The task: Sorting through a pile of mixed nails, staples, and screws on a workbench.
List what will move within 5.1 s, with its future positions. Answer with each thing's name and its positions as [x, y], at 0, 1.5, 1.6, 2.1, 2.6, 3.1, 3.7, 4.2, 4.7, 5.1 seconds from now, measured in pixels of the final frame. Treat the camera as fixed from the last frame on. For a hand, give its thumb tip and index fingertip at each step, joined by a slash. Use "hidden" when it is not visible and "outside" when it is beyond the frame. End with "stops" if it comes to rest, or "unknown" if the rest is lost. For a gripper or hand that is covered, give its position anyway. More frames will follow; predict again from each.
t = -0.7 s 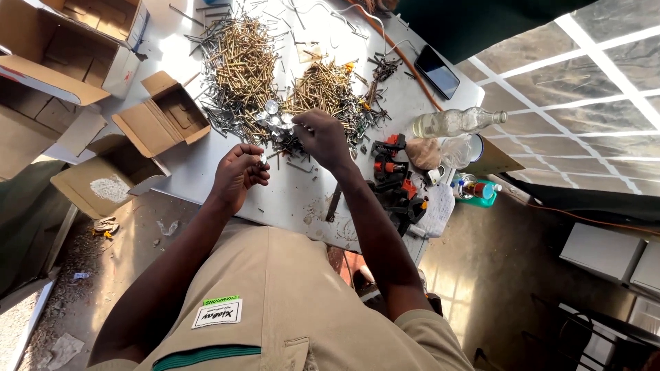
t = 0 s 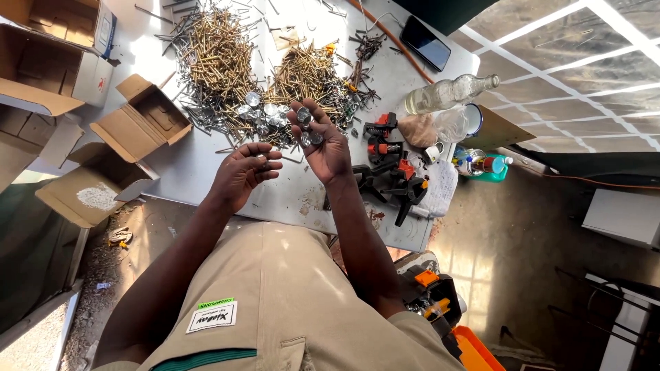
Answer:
bunch of silver roofing nails: [262, 162] [231, 171] [230, 172] [244, 166] [249, 166] [246, 165] [231, 169] [250, 164] [245, 167] [255, 168]
few silver roofing nails: hidden [259, 118] [278, 121] [308, 122] [311, 118] [280, 136] hidden hidden hidden hidden
left hand: [263, 158]/[268, 147] [231, 142]/[234, 159] [230, 143]/[233, 159] [243, 142]/[251, 152] [245, 144]/[259, 149] [240, 142]/[255, 147] [226, 145]/[237, 156] [246, 142]/[264, 141] [241, 141]/[257, 144] [256, 143]/[267, 144]
right hand: [311, 124]/[306, 102] [264, 123]/[267, 115] [269, 121]/[271, 115] [318, 110]/[310, 110] [321, 107]/[316, 104] [256, 129]/[256, 129] [267, 128]/[263, 124] [264, 131]/[267, 121] [263, 133]/[272, 130] [281, 125]/[284, 113]

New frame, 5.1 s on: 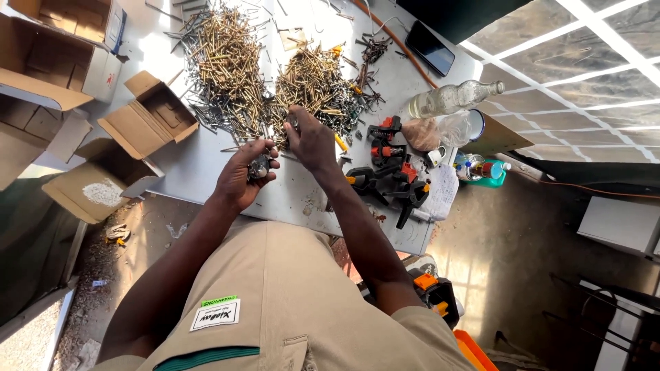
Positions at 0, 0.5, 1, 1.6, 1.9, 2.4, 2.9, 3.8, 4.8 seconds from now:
bunch of silver roofing nails: [259, 167] [260, 163] [249, 167] [254, 167] [244, 163] [252, 163] [261, 170] [258, 167] hidden
roll of masking tape: hidden hidden hidden hidden [303, 63] [307, 78] [321, 74] [316, 89] [311, 153]
left hand: [261, 143]/[272, 144] [255, 135]/[274, 143] [249, 136]/[259, 149] [258, 142]/[265, 144] [248, 139]/[255, 141] [257, 139]/[263, 143] [268, 144]/[274, 148] [265, 144]/[271, 148] [315, 158]/[308, 170]
right hand: [286, 125]/[290, 113] [274, 119]/[279, 116] [273, 97]/[273, 101] [285, 62]/[297, 42] [300, 68]/[297, 56] [317, 80]/[311, 70] [321, 80]/[329, 76] [332, 85]/[328, 85] [309, 158]/[295, 160]

